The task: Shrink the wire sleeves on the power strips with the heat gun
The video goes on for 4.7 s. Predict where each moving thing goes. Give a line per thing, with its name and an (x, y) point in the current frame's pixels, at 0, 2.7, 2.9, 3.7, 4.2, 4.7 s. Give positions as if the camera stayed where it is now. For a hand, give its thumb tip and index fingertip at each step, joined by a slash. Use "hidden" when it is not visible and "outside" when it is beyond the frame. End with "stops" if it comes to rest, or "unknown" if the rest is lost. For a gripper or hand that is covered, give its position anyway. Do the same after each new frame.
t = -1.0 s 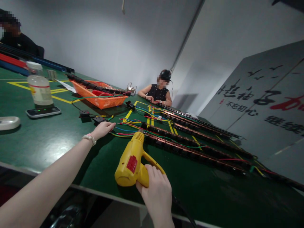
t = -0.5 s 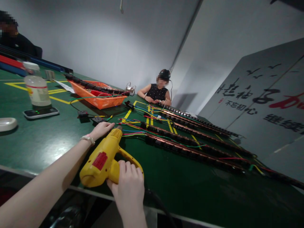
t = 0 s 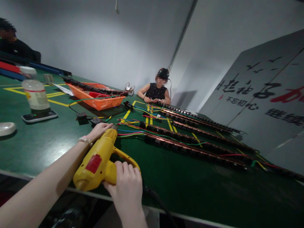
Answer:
yellow heat gun: (100, 163) (101, 158) (106, 160) (132, 161) (116, 161) (101, 161)
right hand: (104, 183)/(116, 167) (100, 179)/(117, 163) (106, 180)/(121, 165) (139, 179)/(145, 165) (116, 180)/(129, 169) (100, 182)/(118, 168)

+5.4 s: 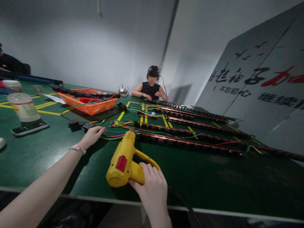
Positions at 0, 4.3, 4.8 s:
yellow heat gun: (125, 162) (135, 169) (134, 170)
black socket module with green wire: (88, 127) (86, 129) (82, 136)
black and copper power strip with colored wires: (187, 145) (170, 125) (170, 125)
left hand: (106, 129)/(103, 135) (84, 127)/(83, 126) (82, 133)/(80, 131)
right hand: (130, 178)/(139, 165) (146, 183)/(151, 169) (144, 184)/(151, 169)

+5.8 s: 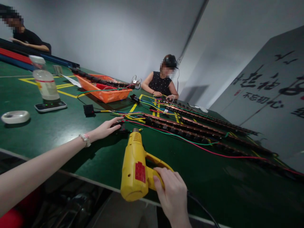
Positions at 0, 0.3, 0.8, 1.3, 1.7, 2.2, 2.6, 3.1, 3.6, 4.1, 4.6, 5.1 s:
yellow heat gun: (137, 168) (137, 167) (137, 166) (149, 169) (149, 167) (131, 168) (141, 167) (148, 162) (140, 162) (145, 165) (156, 163) (140, 164)
black socket module with green wire: (121, 126) (125, 126) (125, 127) (124, 127) (125, 128) (125, 127) (125, 127) (125, 127) (134, 128) (131, 127) stops
left hand: (122, 125)/(125, 120) (126, 124)/(130, 121) (127, 129)/(130, 124) (126, 132)/(129, 121) (128, 132)/(131, 124) (126, 130)/(131, 123) (128, 131)/(132, 123) (128, 130)/(131, 124) (135, 130)/(136, 126) stops
right hand: (156, 175)/(153, 173) (150, 178)/(151, 164) (121, 194)/(144, 154) (136, 197)/(154, 157) (134, 190)/(155, 155) (108, 203)/(137, 155) (123, 200)/(145, 154) (131, 190)/(155, 152) (117, 185)/(148, 151) (126, 195)/(150, 154) (139, 181)/(163, 155) (117, 187)/(150, 154)

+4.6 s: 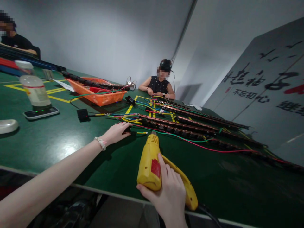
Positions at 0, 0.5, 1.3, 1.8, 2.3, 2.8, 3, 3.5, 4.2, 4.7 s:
yellow heat gun: (153, 164) (138, 167) (145, 168) (149, 165) (129, 171) (133, 173) (139, 174) (157, 168) (131, 171) (141, 172)
right hand: (137, 184)/(160, 155) (115, 192)/(147, 155) (129, 201)/(150, 158) (134, 191)/(157, 155) (105, 208)/(139, 158) (113, 212)/(140, 161) (123, 212)/(145, 161) (146, 198)/(162, 160) (108, 209)/(140, 159) (124, 208)/(146, 160)

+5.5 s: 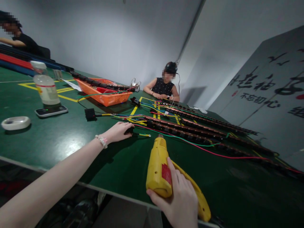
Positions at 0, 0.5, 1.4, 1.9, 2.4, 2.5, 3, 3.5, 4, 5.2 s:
yellow heat gun: (162, 168) (138, 168) (154, 166) (155, 167) (133, 173) (131, 173) (147, 174) (156, 170) (135, 175) (151, 167)
right hand: (148, 187)/(170, 159) (115, 192)/(148, 156) (138, 191)/(163, 157) (136, 185)/(165, 158) (103, 208)/(143, 160) (102, 211)/(142, 161) (127, 211)/(154, 162) (139, 198)/(164, 161) (110, 210)/(146, 162) (133, 193)/(160, 158)

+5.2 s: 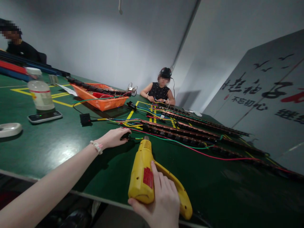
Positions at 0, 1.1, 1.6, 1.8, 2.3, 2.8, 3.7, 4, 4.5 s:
black socket module with green wire: (125, 136) (124, 134) (112, 130) (112, 125) stops
black socket module with brown wire: (85, 119) (85, 119) (85, 119) (85, 119) (86, 113) (100, 123) (122, 134) (122, 132) (125, 133)
left hand: (127, 140)/(131, 134) (122, 137)/(126, 132) (112, 128)/(114, 128) (110, 121)/(112, 118) (92, 115)/(87, 108) (107, 122)/(105, 119) (128, 134)/(130, 135) (126, 132)/(128, 129) (127, 138)/(132, 129)
right hand: (128, 200)/(154, 162) (124, 203)/(148, 161) (132, 197)/(154, 159) (133, 196)/(155, 159) (132, 196)/(155, 160) (132, 196)/(154, 160) (132, 194)/(154, 160) (134, 193)/(153, 161) (125, 209)/(152, 165)

